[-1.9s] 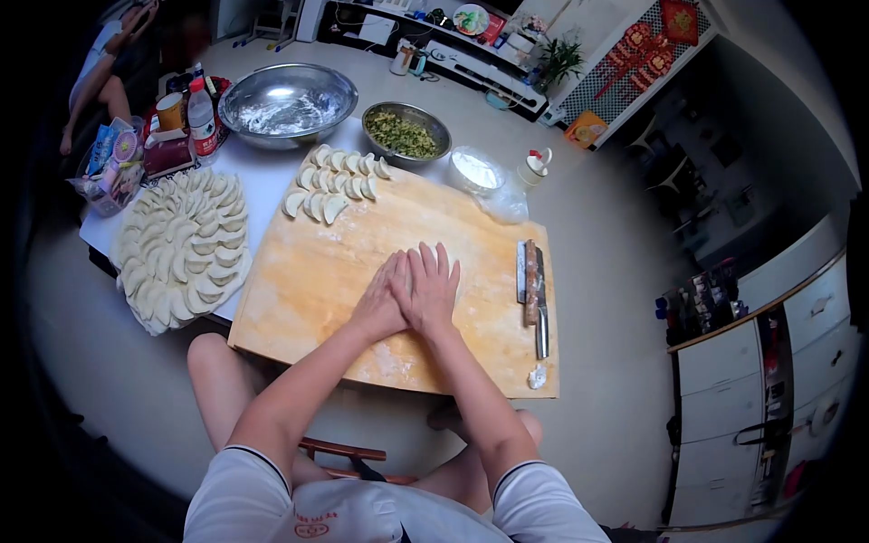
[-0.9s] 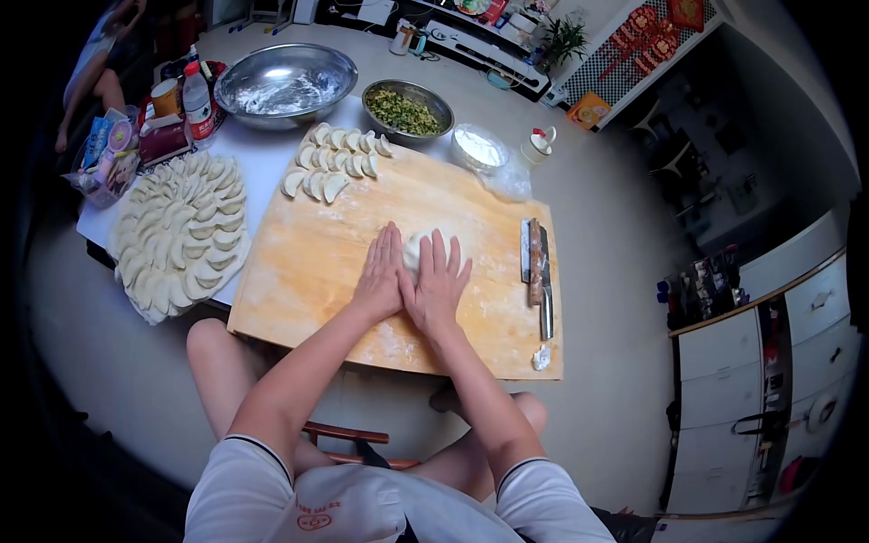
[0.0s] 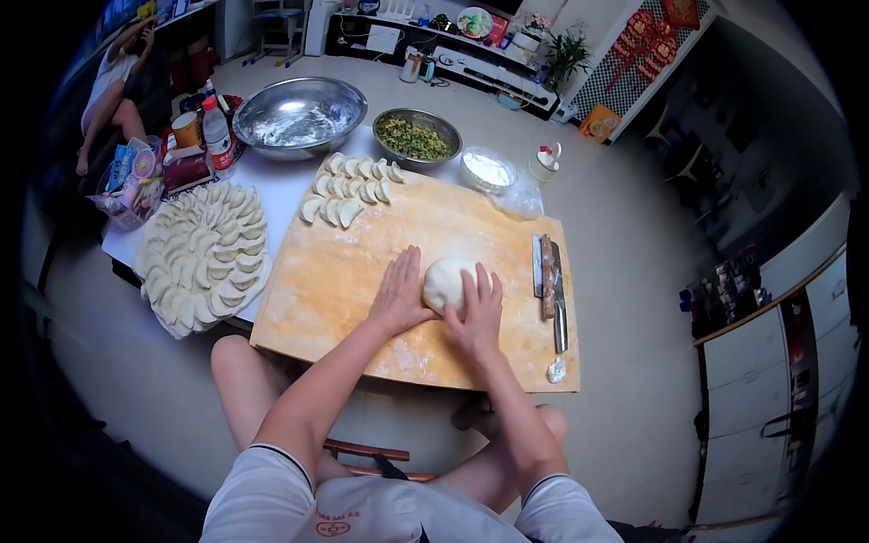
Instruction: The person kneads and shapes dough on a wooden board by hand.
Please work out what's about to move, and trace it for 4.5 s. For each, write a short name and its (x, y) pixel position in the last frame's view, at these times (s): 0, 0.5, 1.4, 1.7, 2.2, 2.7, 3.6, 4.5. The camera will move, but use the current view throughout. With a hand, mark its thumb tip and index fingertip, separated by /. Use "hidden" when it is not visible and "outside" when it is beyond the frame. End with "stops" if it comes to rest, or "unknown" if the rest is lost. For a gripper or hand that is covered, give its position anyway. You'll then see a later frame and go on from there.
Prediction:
white dough ball: (449, 285) (441, 259) (438, 271) (446, 258) (462, 296) (448, 261) (453, 274) (450, 286)
left hand: (439, 312)/(414, 248) (438, 312)/(411, 248) (439, 308)/(413, 249) (436, 305)/(415, 248) (428, 301)/(414, 249) (420, 296)/(411, 248) stops
right hand: (441, 305)/(464, 272) (432, 233)/(441, 222) (414, 264)/(430, 241) (432, 228)/(440, 224) (453, 303)/(464, 275) (425, 233)/(437, 227) (418, 260)/(431, 247) (429, 299)/(447, 265)

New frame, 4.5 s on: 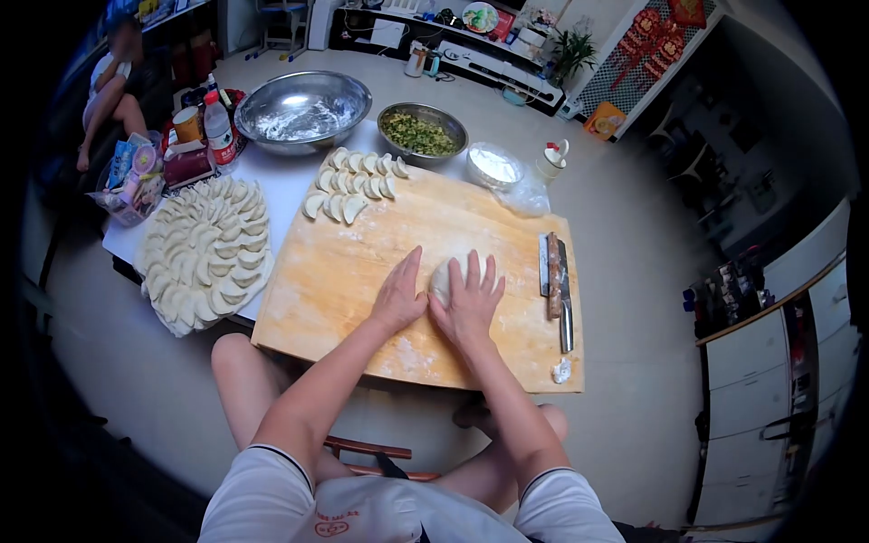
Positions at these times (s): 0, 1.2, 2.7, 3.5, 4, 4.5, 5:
white dough ball: (456, 285) (453, 264) (458, 255) (443, 251) (479, 272) (461, 269) (474, 266)
left hand: (423, 292)/(417, 248) (419, 277)/(415, 245) (419, 264)/(407, 243) (421, 262)/(405, 240) (427, 277)/(411, 242) stops
right hand: (434, 297)/(453, 263) (430, 262)/(457, 233) (448, 253)/(465, 224) (423, 229)/(438, 214) (484, 258)/(493, 245) (440, 258)/(457, 238) (459, 254)/(479, 233)

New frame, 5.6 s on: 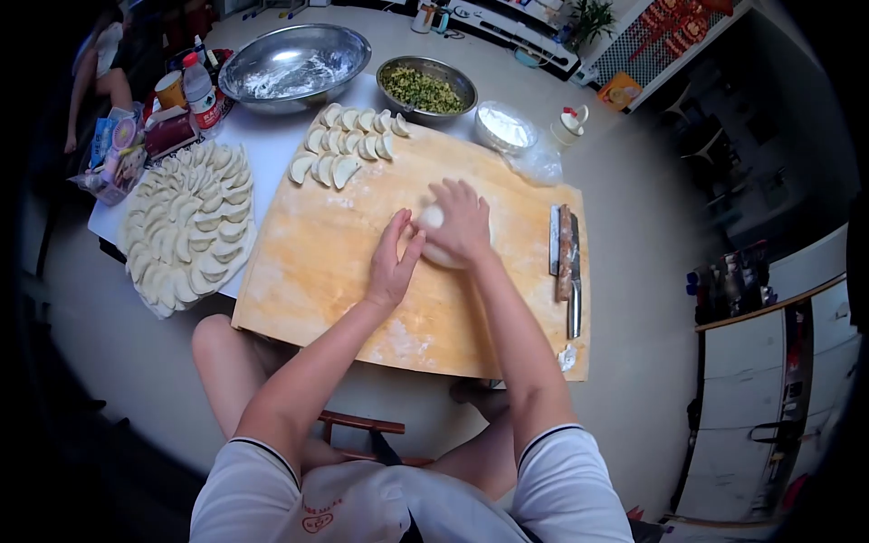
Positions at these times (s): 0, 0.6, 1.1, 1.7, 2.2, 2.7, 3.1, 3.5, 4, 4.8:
white dough ball: (449, 235) (462, 265) (444, 217) (452, 270) (444, 214) (454, 271) (435, 222) (465, 225) (438, 246) (459, 257)
right hand: (415, 226)/(434, 188) (452, 291)/(476, 245) (426, 194)/(444, 177) (441, 299)/(446, 256) (428, 189)/(442, 174) (452, 288)/(462, 250) (409, 207)/(428, 179) (461, 209)/(463, 190) (406, 253)/(419, 219) (452, 279)/(465, 240)

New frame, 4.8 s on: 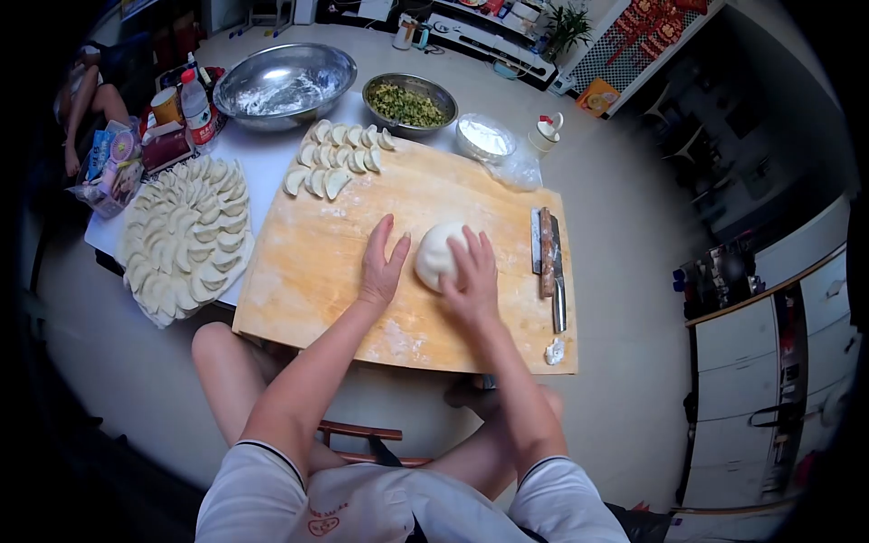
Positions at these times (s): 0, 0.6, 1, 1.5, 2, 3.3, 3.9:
white dough ball: (445, 258) (430, 216) (476, 236) (452, 256) (454, 252) (461, 226) (461, 254)
right hand: (440, 279)/(451, 242) (413, 199)/(425, 186) (502, 219)/(481, 212) (440, 256)/(448, 227) (439, 237)/(470, 224) (455, 201)/(476, 203) (435, 283)/(458, 242)

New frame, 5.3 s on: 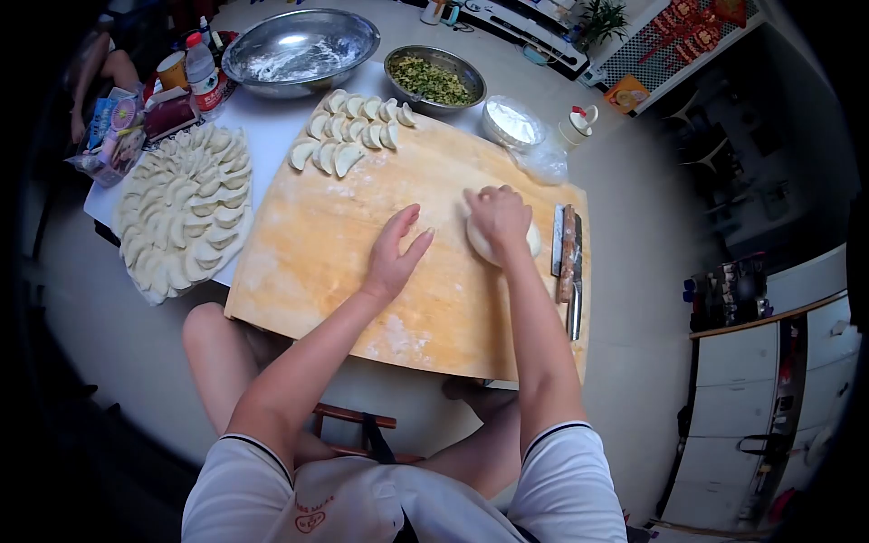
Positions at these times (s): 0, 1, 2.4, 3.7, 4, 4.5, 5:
white dough ball: (501, 236) (474, 260) (492, 217) (473, 255) (463, 253) (471, 243) (460, 244)
right hand: (471, 192)/(486, 201) (474, 245)/(491, 218) (494, 180)/(497, 187) (490, 269)/(504, 275) (453, 250)/(465, 220) (464, 224)/(494, 219) (442, 228)/(461, 208)

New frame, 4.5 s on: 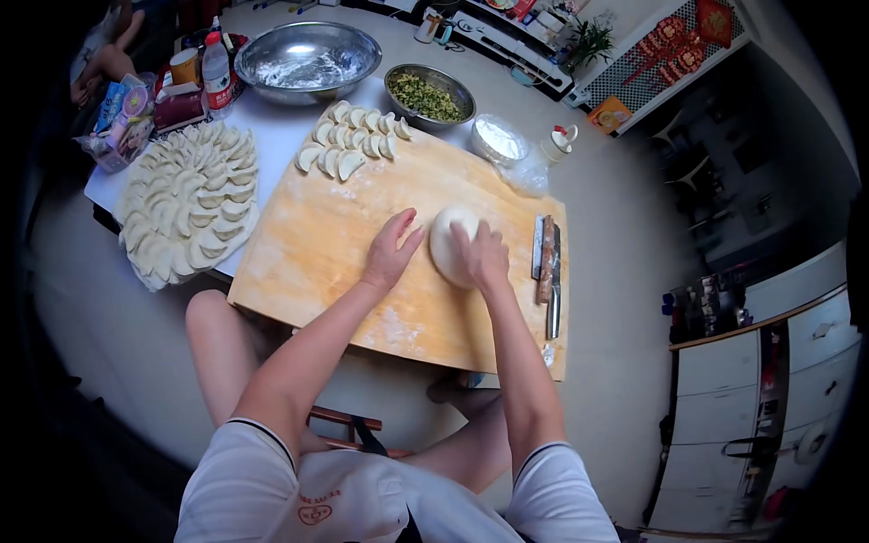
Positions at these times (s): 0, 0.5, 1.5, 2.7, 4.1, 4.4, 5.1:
white dough ball: (459, 246) (449, 245) (457, 247) (479, 236) (467, 265) (474, 239) (485, 253)
left hand: (420, 231)/(411, 211) (419, 234)/(412, 212) (422, 233)/(412, 212) (422, 232)/(411, 212) (434, 247)/(426, 221) (436, 250)/(427, 222) (497, 252)/(498, 233)
right hand: (454, 227)/(480, 225) (434, 230)/(451, 213) (440, 235)/(459, 216) (470, 193)/(480, 209) (440, 268)/(468, 243) (448, 208)/(467, 205) (486, 244)/(501, 233)

